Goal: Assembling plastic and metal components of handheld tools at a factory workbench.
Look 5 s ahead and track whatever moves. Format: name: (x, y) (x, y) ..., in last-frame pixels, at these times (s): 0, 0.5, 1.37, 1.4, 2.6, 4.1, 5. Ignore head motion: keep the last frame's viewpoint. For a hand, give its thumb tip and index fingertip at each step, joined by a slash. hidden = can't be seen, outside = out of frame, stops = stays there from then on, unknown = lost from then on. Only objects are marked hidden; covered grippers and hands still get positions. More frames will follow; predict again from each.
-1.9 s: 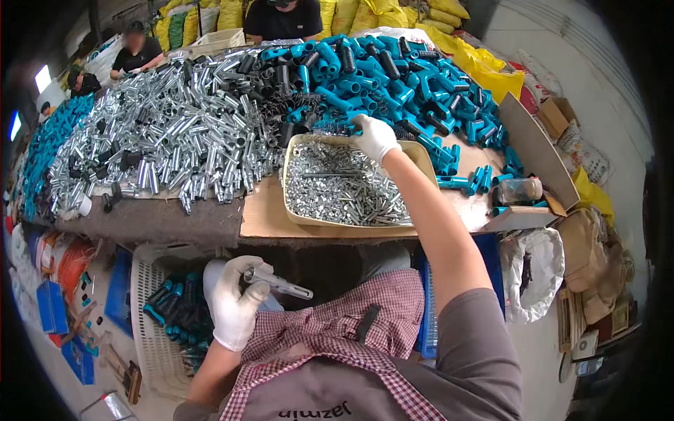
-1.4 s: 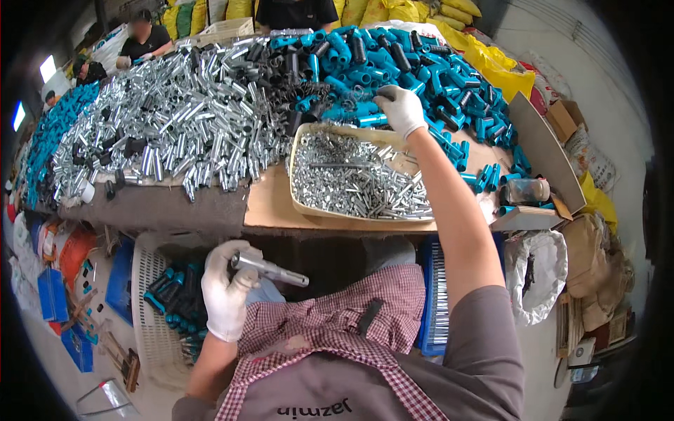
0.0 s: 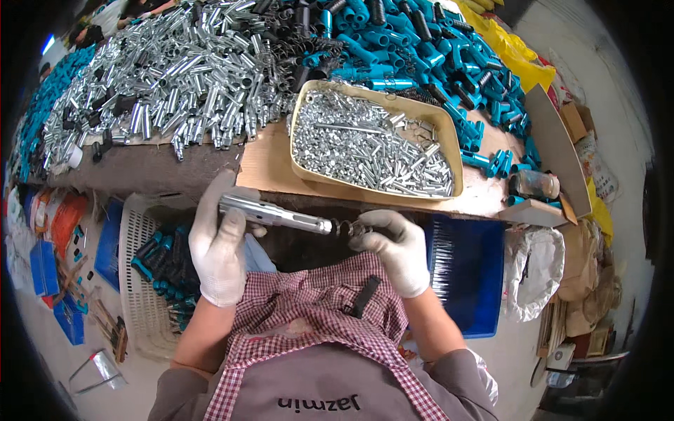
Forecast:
slotted silver metal tube: (276, 216) (313, 274) (304, 266) (304, 266) (317, 253) (270, 268) (288, 277)
thin metal rod: hidden hidden hidden hidden hidden (351, 245) (337, 260)
left hand: (230, 204)/(224, 174) (307, 290)/(313, 258) (295, 275)/(298, 255) (295, 275)/(299, 255) (316, 263)/(315, 251) (271, 285)/(266, 261) (292, 292)/(290, 269)
right hand: (359, 240)/(359, 221) (329, 279)/(327, 259) (430, 293)/(430, 285) (431, 291)/(431, 283) (459, 240)/(460, 237) (376, 249)/(376, 242) (325, 273)/(327, 256)

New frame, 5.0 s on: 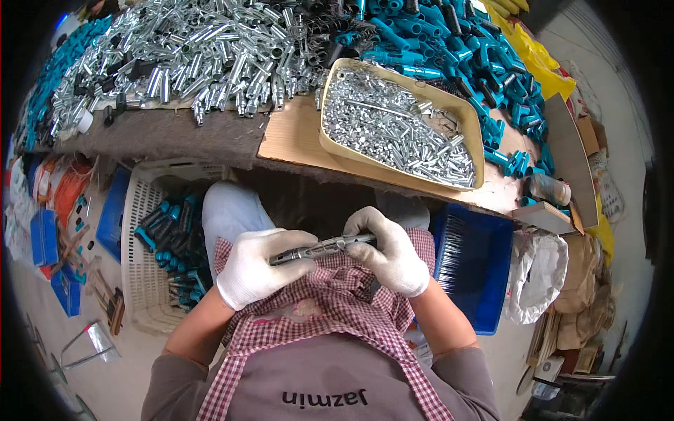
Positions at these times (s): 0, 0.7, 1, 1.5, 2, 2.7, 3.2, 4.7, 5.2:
slotted silver metal tube: (307, 252) (324, 247) (305, 239) (304, 242) (315, 246) (313, 258) (303, 270) hidden hidden
straight teal plastic barrel: (495, 158) (495, 158) (495, 158) (488, 158) (495, 181) (380, 251) (342, 266) (310, 256) (324, 267)
left hand: (310, 268)/(310, 243) (325, 258)/(326, 236) (301, 251)/(300, 233) (304, 256)/(302, 237) (313, 259)/(313, 235) (313, 270)/(315, 245) (318, 288)/(322, 250) (322, 268)/(314, 246) (322, 284)/(323, 257)
right hand: (347, 251)/(349, 234) (366, 221)/(330, 216) (455, 175)/(437, 165) (494, 164)/(492, 151) (495, 173)/(504, 175) (392, 260)/(382, 234) (355, 269)/(346, 249) (335, 256)/(332, 250) (333, 281)/(334, 270)

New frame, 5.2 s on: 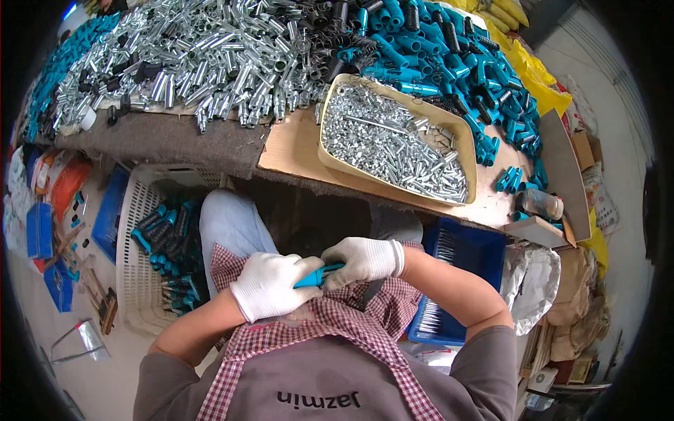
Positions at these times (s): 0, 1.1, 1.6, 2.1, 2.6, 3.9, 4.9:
slotted silver metal tube: hidden hidden hidden hidden hidden (280, 270) (162, 253)
straight teal plastic barrel: (318, 277) (315, 242) (305, 250) (314, 259) (327, 248) (296, 209) (151, 209)
left hand: (316, 293)/(318, 267) (304, 266)/(302, 230) (301, 266)/(311, 211) (308, 275)/(311, 224) (312, 271)/(317, 236) (288, 228)/(294, 208) (136, 221)/(163, 210)
right hand: (326, 290)/(328, 279) (372, 158)/(367, 156) (320, 248)/(317, 240) (325, 273)/(318, 245) (360, 150)/(368, 141) (306, 221)/(311, 217) (110, 127)/(119, 99)

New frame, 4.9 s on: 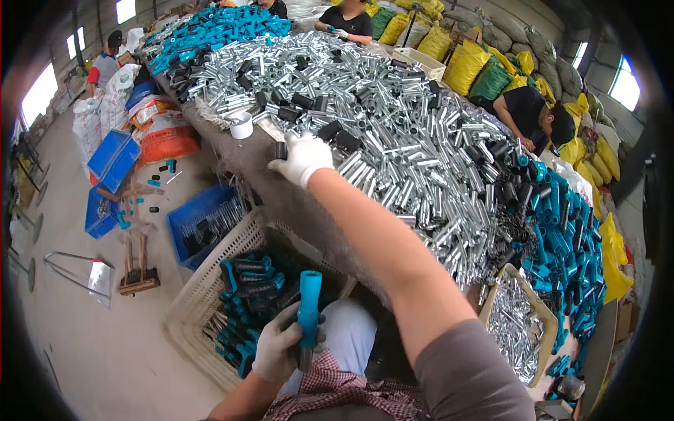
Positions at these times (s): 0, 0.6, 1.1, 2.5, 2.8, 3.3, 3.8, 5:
slotted silver metal tube: (305, 358) (300, 352) (308, 359) (307, 362) (315, 366) (312, 364) (360, 399) outside
straight teal plastic barrel: (309, 309) (307, 308) (316, 317) (318, 319) (327, 325) (325, 323) (392, 362) (451, 413)
black grip sleeve with white lettering: hidden hidden hidden hidden hidden (390, 93) (530, 245) (489, 398)
black grip sleeve: (281, 151) hidden hidden hidden hidden hidden hidden (516, 308)
black grip sleeve: (330, 131) hidden hidden (338, 125) hidden hidden hidden (527, 295)
left hand: (300, 326)/(311, 307) (295, 317)/(313, 310) (307, 328)/(318, 316) (309, 335)/(320, 319) (321, 339)/(328, 321) (317, 337)/(327, 323) (381, 375)/(390, 358) outside/(437, 409)
right hand: (271, 166)/(292, 142) (302, 147)/(299, 130) (333, 134)/(334, 126) (345, 133)/(342, 120) (340, 154)/(330, 138) (377, 107)/(384, 80) (527, 247)/(534, 219) (509, 405)/(497, 374)

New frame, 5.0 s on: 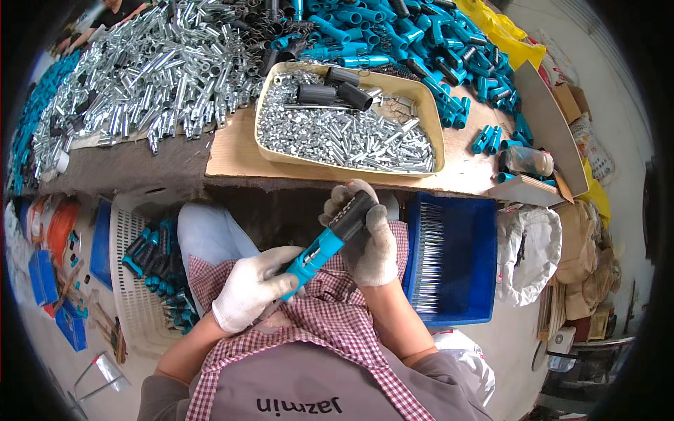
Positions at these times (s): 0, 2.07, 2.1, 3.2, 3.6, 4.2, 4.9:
straight teal plastic barrel: (315, 258) (308, 249) (310, 248) (296, 253) (289, 251) (287, 225) (292, 214)
black grip sleeve with white lettering: (352, 215) (324, 244) (327, 243) (311, 247) (303, 243) (303, 219) (315, 209)
bunch of long dark springs: hidden (393, 75) (396, 76) (457, 130) (457, 137) stops
long coil spring: hidden hidden hidden hidden hidden (340, 189) (326, 191)
left hand: (302, 280)/(305, 260) (319, 271)/(318, 231) (321, 272)/(321, 231) (312, 275)/(302, 234) (305, 270)/(294, 228) (309, 252)/(289, 201) (308, 243)/(307, 188)
right hand: (386, 211)/(350, 179) (398, 86)/(391, 78) (403, 89)/(396, 80) (452, 129)/(456, 119) (454, 133)/(459, 129) (363, 197)/(358, 183) (345, 203)/(348, 189)

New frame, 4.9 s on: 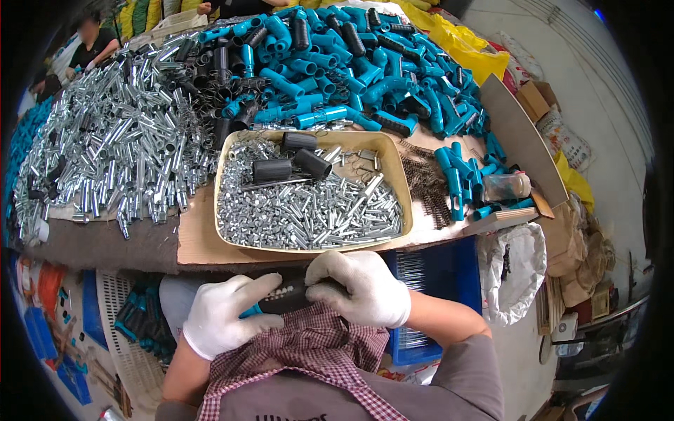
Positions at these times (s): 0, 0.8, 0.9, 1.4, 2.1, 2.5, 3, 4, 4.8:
straight teal plastic barrel: (263, 305) (237, 319) (237, 325) (237, 348) (229, 370) (226, 341) (210, 334) (224, 354) (208, 319)
black grip sleeve with white lettering: (284, 297) (250, 308) (250, 315) (251, 339) (253, 360) (246, 340) (220, 322) (238, 351) (229, 319)
long coil spring: (291, 282) (279, 282) (280, 291) hidden hidden hidden hidden hidden hidden
teal pistol-grip handle: hidden (413, 131) (385, 204) (306, 311) (302, 319) (306, 346) (244, 307) (274, 360) (274, 330)
left hand: (283, 328)/(273, 279) (258, 341)/(238, 293) (260, 347)/(239, 300) (253, 363)/(234, 325) (235, 376)/(256, 359) (232, 356)/(227, 327) (230, 361)/(216, 342) (235, 354)/(225, 334) (213, 320)/(208, 302)
right hand: (311, 293)/(312, 278) (426, 123)/(403, 114) (418, 170)/(378, 164) (326, 294)/(279, 286) (302, 357)/(274, 360) (291, 325)/(270, 309) (301, 321)/(280, 294) (282, 327)/(263, 299) (283, 349)/(250, 313)

